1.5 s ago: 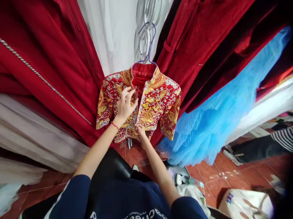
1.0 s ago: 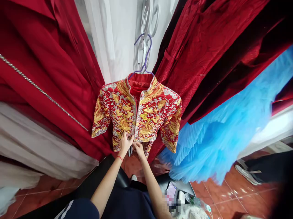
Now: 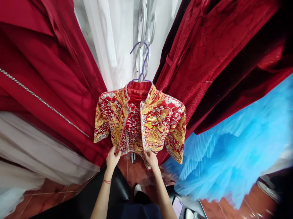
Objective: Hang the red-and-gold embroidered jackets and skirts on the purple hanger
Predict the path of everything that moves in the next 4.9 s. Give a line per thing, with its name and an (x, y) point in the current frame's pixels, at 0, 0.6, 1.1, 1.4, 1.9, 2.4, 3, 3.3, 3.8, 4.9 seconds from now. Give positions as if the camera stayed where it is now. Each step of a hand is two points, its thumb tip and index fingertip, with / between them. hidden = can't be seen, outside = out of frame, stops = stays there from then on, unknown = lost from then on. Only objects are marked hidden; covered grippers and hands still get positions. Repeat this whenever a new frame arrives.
red-and-gold embroidered jacket: (146, 119) (149, 120) (152, 118) (150, 126) (152, 121) (164, 112) (160, 120) (166, 124) (166, 123) (152, 118)
left hand: (119, 150)/(118, 149) (121, 115)/(119, 113) unknown
right hand: (145, 150)/(145, 153) (155, 111)/(156, 114) (154, 114)/(155, 114) (151, 115)/(152, 115) (162, 112)/(162, 112) (161, 106)/(180, 98) (171, 108)/(180, 97) (178, 103)/(179, 100) (167, 110)/(174, 98) (100, 101)/(102, 101)

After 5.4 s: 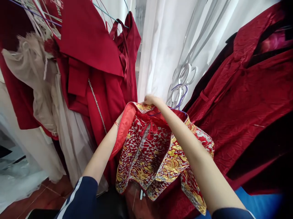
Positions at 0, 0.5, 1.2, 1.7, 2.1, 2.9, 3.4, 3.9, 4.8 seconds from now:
red-and-gold embroidered jacket: (176, 152) (194, 148) (187, 159) (215, 169) (222, 181) outside outside outside (106, 193)
red-and-gold embroidered skirt: (146, 155) (146, 155) (155, 153) (158, 156) (150, 161) stops
right hand: (143, 105)/(145, 104) (142, 108)/(145, 108) (200, 129)/(197, 130) (260, 139)/(254, 144) (266, 147)/(265, 156) unknown

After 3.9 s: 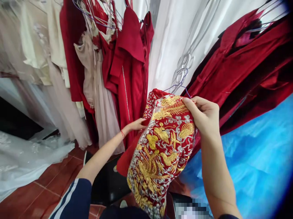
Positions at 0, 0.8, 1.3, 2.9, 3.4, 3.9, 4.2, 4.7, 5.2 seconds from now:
red-and-gold embroidered jacket: (160, 149) (139, 134) (143, 132) (85, 179) (141, 149) (159, 133) stops
red-and-gold embroidered skirt: (152, 103) (152, 103) (152, 103) (152, 103) (152, 103) (152, 103) (204, 104) (201, 107) (196, 111)
right hand: (182, 101)/(186, 111) (146, 107)/(150, 109) (155, 108)/(157, 110) (92, 180)/(85, 182) (134, 157)/(130, 158) (185, 103)/(181, 103) (191, 98)/(193, 97) (191, 99)/(190, 100) (192, 99)/(189, 99)

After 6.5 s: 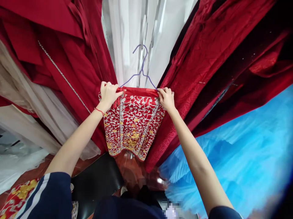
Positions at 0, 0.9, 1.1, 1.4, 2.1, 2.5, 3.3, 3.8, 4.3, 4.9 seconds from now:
red-and-gold embroidered skirt: (134, 122) (141, 116) (140, 117) (147, 116) (147, 115) (146, 118) (142, 116) (142, 120) (144, 117) (141, 120)
left hand: (123, 91)/(120, 92) (119, 95)/(113, 86) (120, 95)/(117, 86) (124, 96)/(116, 88) (125, 98)/(123, 99) (117, 101)/(116, 102) (93, 105)/(94, 106) (110, 100)/(108, 101) (128, 95)/(125, 98) (125, 96)/(122, 99)
right hand: (159, 92)/(157, 90) (162, 94)/(168, 86) (145, 99)/(145, 99) (124, 92)/(126, 97) (134, 95)/(134, 100) (133, 106)/(134, 110) (161, 88)/(157, 93) (140, 107)/(142, 113) (124, 95)/(125, 99) (127, 98)/(130, 104)

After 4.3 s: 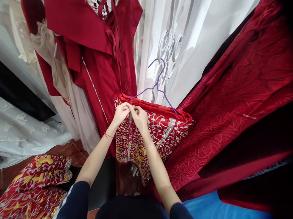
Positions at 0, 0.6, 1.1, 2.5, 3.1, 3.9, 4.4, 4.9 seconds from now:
red-and-gold embroidered skirt: (149, 137) (143, 138) (137, 138) (139, 142) (140, 141) (139, 138) (143, 138) (147, 134)
left hand: (134, 108)/(131, 110) (131, 108)/(129, 111) (121, 118)/(123, 118) (124, 105)/(128, 107) (134, 108)/(132, 110) (130, 110)/(130, 113) (131, 107)/(132, 110) (134, 105)/(133, 110)
right hand: (130, 107)/(131, 112) (131, 111)/(134, 117) (137, 122)/(138, 127) (129, 110)/(132, 110) (129, 113)/(133, 110) (129, 117)/(130, 115) (129, 120)/(129, 119) (130, 137)/(129, 136)

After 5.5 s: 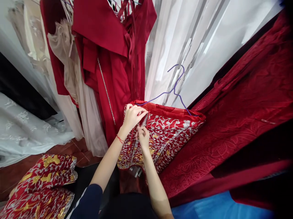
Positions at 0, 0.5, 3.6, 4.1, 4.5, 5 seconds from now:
red-and-gold embroidered skirt: (156, 139) (155, 137) (153, 164) (161, 171) (167, 177) (166, 178)
left hand: (148, 111)/(146, 114) (142, 102)/(141, 105) (134, 131)/(134, 126) (163, 174)/(164, 161) (137, 138)/(146, 135) (158, 161)/(158, 157)
right hand: (138, 126)/(138, 131) (136, 132)/(136, 137) unknown

